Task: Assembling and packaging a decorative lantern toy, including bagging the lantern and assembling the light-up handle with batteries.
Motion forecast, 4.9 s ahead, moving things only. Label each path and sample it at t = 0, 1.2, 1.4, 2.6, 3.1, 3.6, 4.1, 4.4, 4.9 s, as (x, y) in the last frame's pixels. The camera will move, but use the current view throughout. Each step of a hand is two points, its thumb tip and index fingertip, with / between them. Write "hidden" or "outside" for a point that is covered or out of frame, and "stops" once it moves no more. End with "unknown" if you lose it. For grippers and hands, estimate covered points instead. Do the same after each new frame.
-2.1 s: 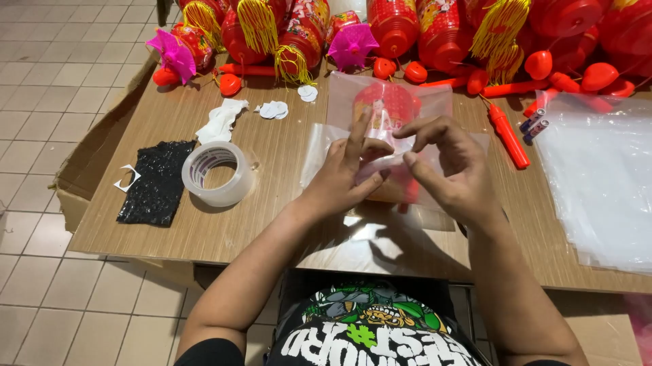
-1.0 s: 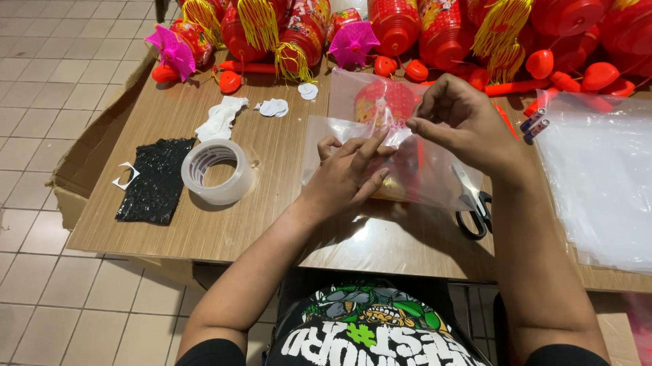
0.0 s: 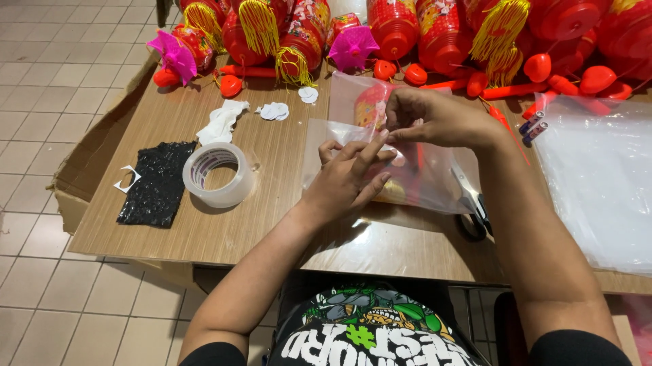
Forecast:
left hand: (388, 177)/(388, 135) (387, 178)/(385, 134) (386, 177)/(386, 133) (388, 177)/(384, 132) (388, 177)/(385, 130) (388, 174)/(384, 127) (407, 159)/(405, 108) (408, 160)/(404, 120) (405, 154)/(405, 105)
right hand: (387, 144)/(389, 128) (394, 134)/(404, 129) (391, 134)/(401, 130) (402, 128)/(399, 114) (394, 139)/(376, 120) (396, 141)/(381, 124) (417, 129)/(408, 99) (404, 138)/(401, 110) (401, 142)/(398, 111)

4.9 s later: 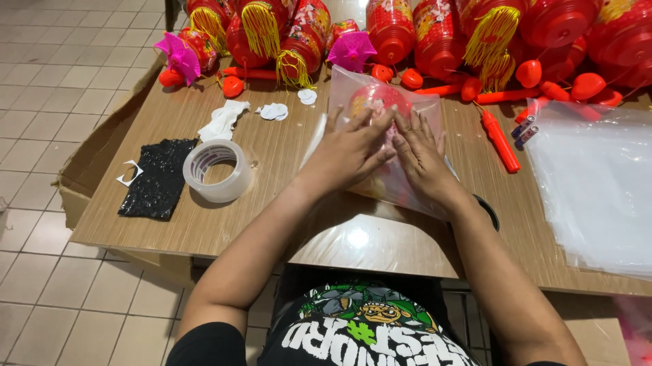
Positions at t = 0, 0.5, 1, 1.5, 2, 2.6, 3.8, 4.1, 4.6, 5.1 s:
left hand: (396, 151)/(396, 104) (390, 153)/(389, 121) (390, 157)/(389, 112) (392, 169)/(391, 123) (386, 164)/(379, 119) (383, 164)/(379, 122) (385, 169)/(378, 118) (386, 170)/(377, 120) stops

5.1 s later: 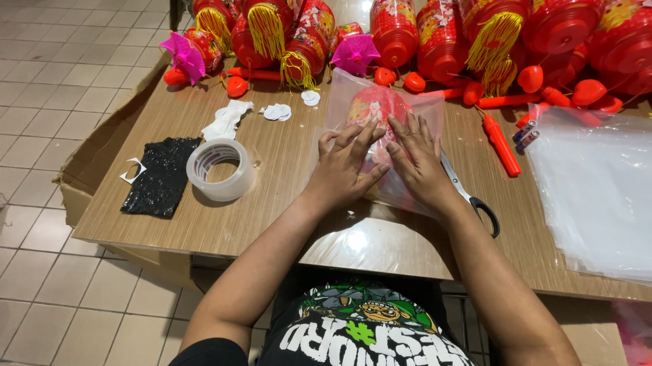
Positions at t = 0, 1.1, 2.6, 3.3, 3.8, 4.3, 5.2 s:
round white paper label: (310, 98) (310, 98) (310, 98) (310, 98) (315, 98) (322, 87) (395, 135)
left hand: (387, 169)/(375, 120) (386, 168)/(373, 121) (384, 165)/(370, 119) (307, 79)/(305, 74) (312, 101)/(303, 94) (322, 66)/(317, 68) (385, 142)/(385, 132)
right hand: (390, 148)/(388, 117) (389, 149)/(388, 117) (389, 150)/(389, 117) (404, 140)/(405, 111) (414, 136)/(414, 110) (420, 132)/(417, 108) (425, 129)/(421, 112)

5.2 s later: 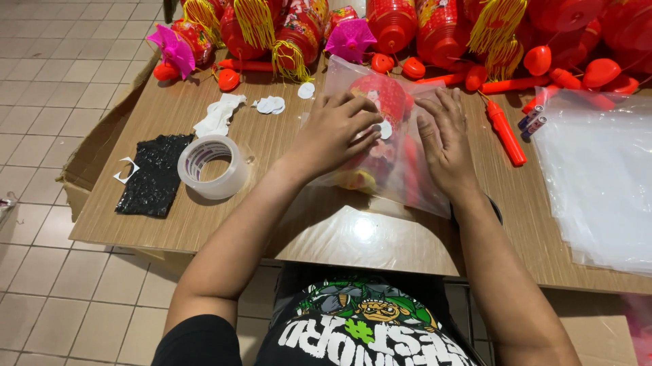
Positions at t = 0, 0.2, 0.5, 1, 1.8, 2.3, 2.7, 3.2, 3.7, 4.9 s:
roll of clear tape: (213, 167) (213, 167) (213, 167) (213, 167) (213, 167) (213, 167) (213, 167) (208, 165) (217, 167) (257, 211)
left hand: (378, 135)/(377, 125) (372, 131)/(370, 120) (351, 137)/(353, 120) (340, 141)/(342, 124) (340, 143)/(342, 125) (326, 138)/(327, 122) (261, 132)/(262, 116) (247, 171)/(227, 153) (209, 158)/(201, 151) (257, 204)/(254, 196)
right hand: (420, 120)/(416, 101) (425, 118)/(419, 103) (404, 137)/(405, 127) (433, 116)/(429, 107) (429, 121)/(424, 109) (429, 121)/(425, 111) (427, 122)/(425, 111) (426, 122)/(425, 113) (432, 111)/(435, 105) (271, 237)/(274, 229)

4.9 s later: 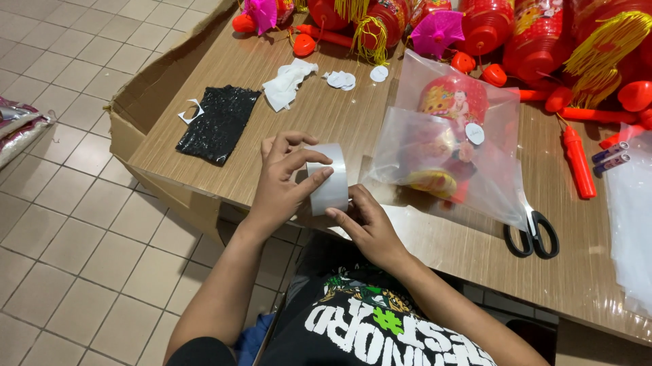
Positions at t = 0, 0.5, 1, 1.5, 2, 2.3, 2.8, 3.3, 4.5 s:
roll of clear tape: (325, 179) (329, 180) (330, 183) (333, 181) (333, 181) (333, 183) (333, 184) (341, 187) (336, 183)
left hand: (332, 172)/(329, 164) (339, 173)/(333, 168) (335, 144)/(332, 164) (338, 149)/(331, 156) (337, 150)/(340, 144) (340, 150)/(343, 148) (342, 151)/(343, 155) (344, 144)/(345, 147) (337, 139)/(338, 136)
right hand: (330, 208)/(332, 201) (333, 209)/(334, 201) (334, 214)/(337, 207) (335, 209)/(338, 204) (335, 212)/(338, 209) (333, 213)/(337, 210) (331, 217)/(337, 210) (330, 243)/(336, 206) (332, 188)/(321, 189)

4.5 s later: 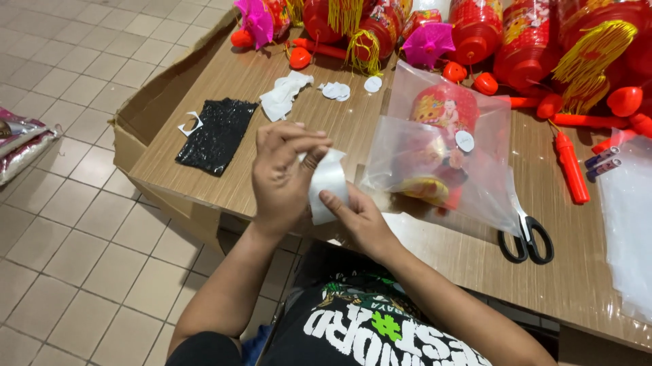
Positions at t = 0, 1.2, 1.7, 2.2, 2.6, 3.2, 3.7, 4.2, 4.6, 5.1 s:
roll of clear tape: (327, 190) (318, 180) (319, 178) (320, 179) (315, 181) (314, 182) (313, 182) (311, 178) (285, 141) (287, 135)
black-handled scissors: (523, 219) (525, 222) (537, 233) (586, 194) (430, 156) (390, 140) (392, 146) (401, 153) (583, 143) (570, 216)
left hand: (326, 148)/(327, 144) (268, 119)/(320, 119) (266, 116)/(324, 118) (259, 115)/(323, 118) (253, 116)/(321, 125) (259, 125)/(328, 140) (268, 150)/(289, 91) (313, 205)/(278, 118) (301, 172)/(259, 91) (309, 154)/(291, 82)
right hand: (325, 195)/(315, 197) (514, 245)/(531, 235) (555, 250)/(572, 238) (546, 227)/(578, 182) (449, 214)/(459, 151) (419, 161)/(418, 130) (431, 164)/(430, 140) (430, 176)/(444, 145) (549, 178)/(570, 175) (570, 236)/(585, 230)

